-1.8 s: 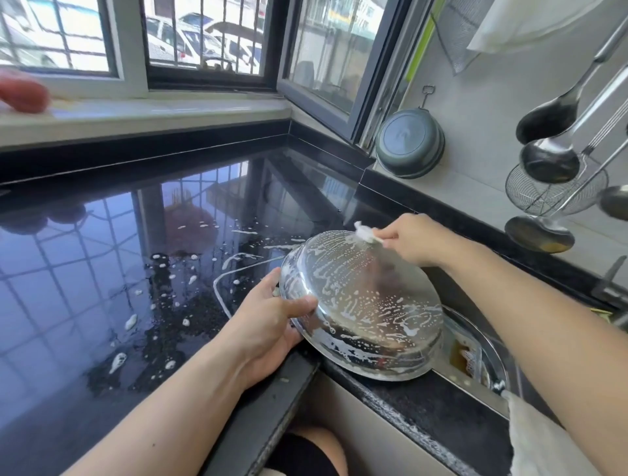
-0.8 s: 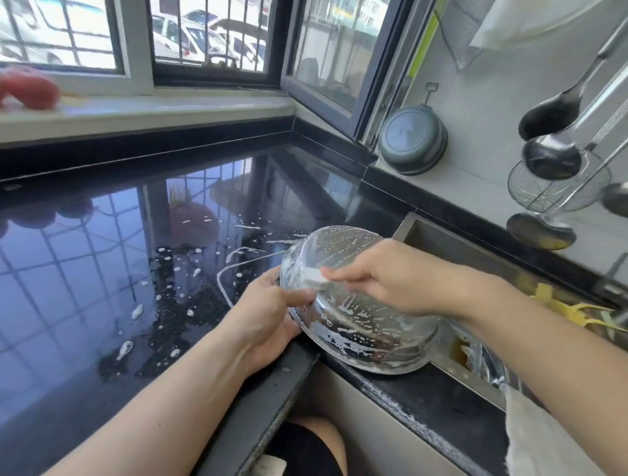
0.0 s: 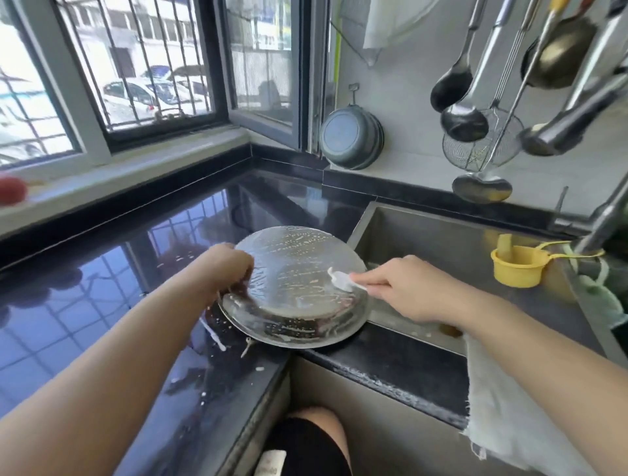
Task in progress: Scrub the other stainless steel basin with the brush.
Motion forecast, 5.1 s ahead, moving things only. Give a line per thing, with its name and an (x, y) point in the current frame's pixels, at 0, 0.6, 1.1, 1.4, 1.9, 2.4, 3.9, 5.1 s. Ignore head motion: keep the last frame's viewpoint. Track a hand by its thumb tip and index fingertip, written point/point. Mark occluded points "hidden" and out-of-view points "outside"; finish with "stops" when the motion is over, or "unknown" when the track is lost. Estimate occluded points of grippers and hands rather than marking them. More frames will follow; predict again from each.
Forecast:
round stainless steel basin: (294, 287) (278, 289) (280, 288) stops
small white scrub brush: (345, 281) (301, 245) (250, 264) (296, 257) (319, 235) (339, 255) (339, 267) (339, 287)
left hand: (247, 271)/(246, 273) (234, 254)/(230, 249) (217, 266)/(219, 248) (234, 265)/(247, 244) (234, 263)/(254, 245) (250, 257)/(255, 254) (243, 255)/(254, 249) (255, 254)/(260, 239)
right hand: (364, 281)/(344, 274) (319, 244)/(301, 248) (270, 261)/(253, 264) (314, 253)/(294, 255) (336, 236)/(320, 233) (359, 260)/(339, 251) (359, 274)/(333, 260) (361, 297)/(337, 277)

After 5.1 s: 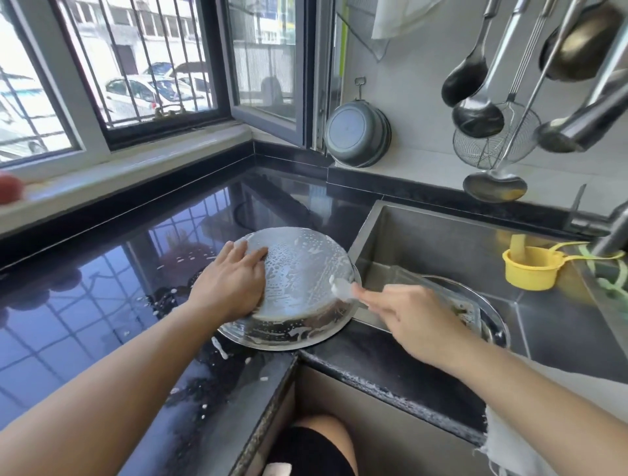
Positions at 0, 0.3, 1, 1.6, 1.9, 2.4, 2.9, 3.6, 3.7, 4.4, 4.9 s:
round stainless steel basin: (286, 288) (290, 292) (307, 327) (305, 328) (302, 327) (309, 329) (308, 331) (311, 332) (314, 330) (312, 333) (317, 333)
small white scrub brush: (346, 292) (344, 291) (361, 283) (373, 268) (386, 324) (381, 282) (262, 254) (293, 331) (271, 314) (252, 332) (395, 274)
left hand: (259, 256)/(263, 240) (267, 262)/(267, 244) (318, 270)/(308, 247) (320, 275)/(313, 246) (321, 274)/(313, 246) (313, 272)/(303, 241) (211, 240)/(226, 237) (217, 302)/(233, 286) (208, 317)/(221, 293) (238, 368)/(221, 336) (291, 385)/(314, 335)
right hand: (369, 302)/(345, 281) (364, 305)/(338, 285) (380, 282)/(359, 271) (390, 272)/(371, 259) (405, 340)/(386, 317) (401, 292)/(378, 277) (285, 253)/(271, 256) (318, 335)/(288, 329) (298, 307)/(272, 305) (279, 327)/(251, 327) (418, 281)/(394, 267)

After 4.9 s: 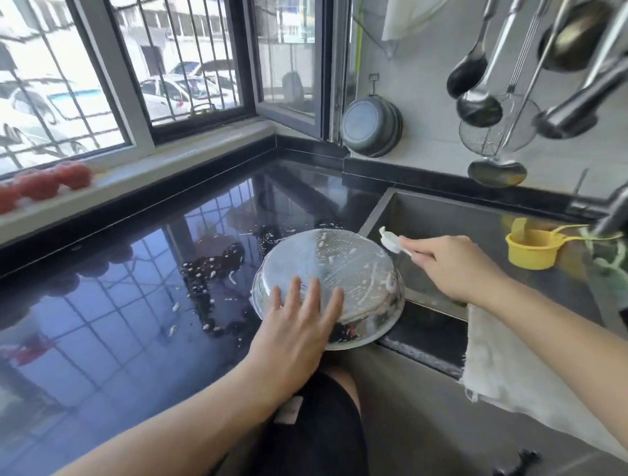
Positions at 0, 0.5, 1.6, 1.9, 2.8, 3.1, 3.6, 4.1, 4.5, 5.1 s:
round stainless steel basin: (329, 288) (285, 164) (283, 269) (284, 269) (288, 272) stops
small white scrub brush: (395, 243) (410, 174) (277, 231) (231, 272) (241, 290) (240, 267) (255, 295) (259, 294) (271, 304) (301, 303)
left hand: (307, 324)/(326, 291) (223, 156)/(236, 160) (209, 256)/(222, 256) (208, 256)/(216, 263) (209, 252)/(214, 265) (212, 252)/(218, 265) (212, 253)/(219, 263) (210, 255)/(214, 268) stops
right hand: (414, 249)/(395, 238) (424, 187)/(413, 167) (297, 236)/(290, 240) (254, 272)/(227, 272) (267, 280)/(237, 287) (260, 265)/(234, 264) (277, 289)/(243, 293) (292, 284)/(261, 296) (293, 298)/(270, 308) (315, 296)/(304, 306)

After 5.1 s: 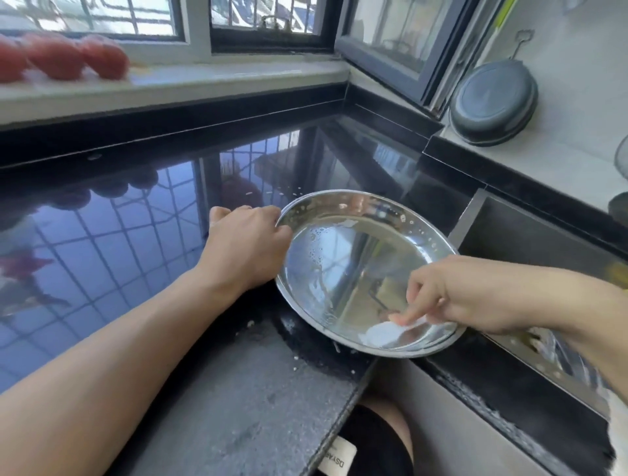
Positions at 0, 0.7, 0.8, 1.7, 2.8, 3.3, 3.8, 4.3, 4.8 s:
small white scrub brush: (389, 332) (361, 298) (368, 326) (370, 280) (356, 238) (326, 228) (358, 215) (357, 231) (374, 256)
left hand: (270, 220)/(263, 237) (273, 218)/(266, 237) (273, 218)/(265, 237) (271, 218)/(265, 236) (271, 225)/(267, 239) (273, 223)/(268, 238) stops
right hand: (406, 325)/(400, 342) (392, 292)/(363, 299) (387, 320)/(370, 334) (392, 273)/(370, 274) (387, 247)/(368, 245) (358, 239)/(336, 237) (387, 221)/(368, 212) (390, 234)/(376, 233) (414, 259)/(417, 274)

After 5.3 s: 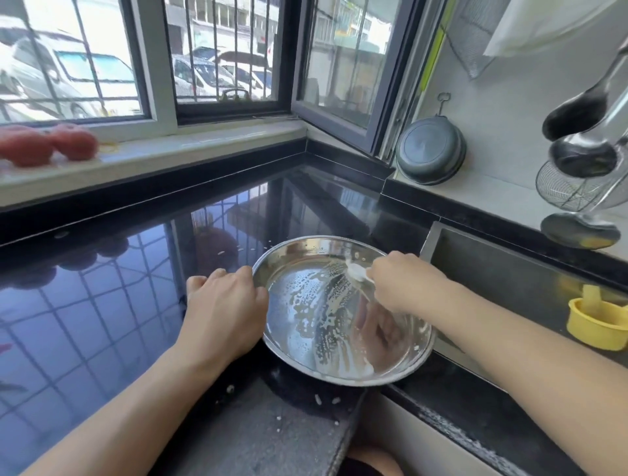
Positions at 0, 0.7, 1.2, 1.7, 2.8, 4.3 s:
round stainless steel basin: (343, 309) (345, 305) (340, 303) (333, 311) (331, 310) (329, 304)
small white scrub brush: (359, 273) (337, 297) (376, 278) (361, 309) (373, 281) (379, 279)
left hand: (248, 284)/(244, 299) (279, 307)/(292, 319) (310, 320)/(285, 336) (346, 403)/(336, 358) (350, 391)/(359, 362) (364, 378)/(369, 350)
right hand: (383, 279)/(374, 282) (372, 295)/(357, 302) (407, 283)/(397, 283) (399, 301)/(382, 310) (402, 284)/(402, 292) (410, 274)/(403, 276)

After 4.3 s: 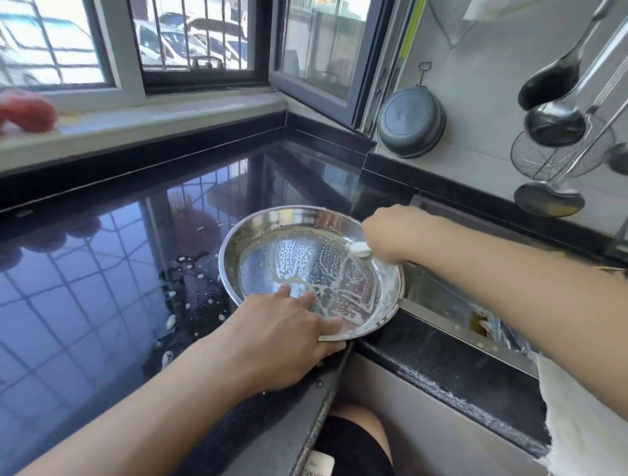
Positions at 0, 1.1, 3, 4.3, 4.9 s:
round stainless steel basin: (311, 273) (319, 249) (319, 213) (343, 211) (323, 223)
small white scrub brush: (360, 249) (378, 265) (380, 251) (386, 240) (354, 290)
left hand: (346, 340)/(351, 316) (248, 313)/(255, 322) (306, 284)/(303, 268) (279, 273)/(286, 277) (300, 301)/(310, 305)
right hand: (390, 242)/(384, 245) (422, 260)/(377, 254) (418, 263)/(388, 255) (422, 250)/(404, 245) (395, 281)/(358, 286)

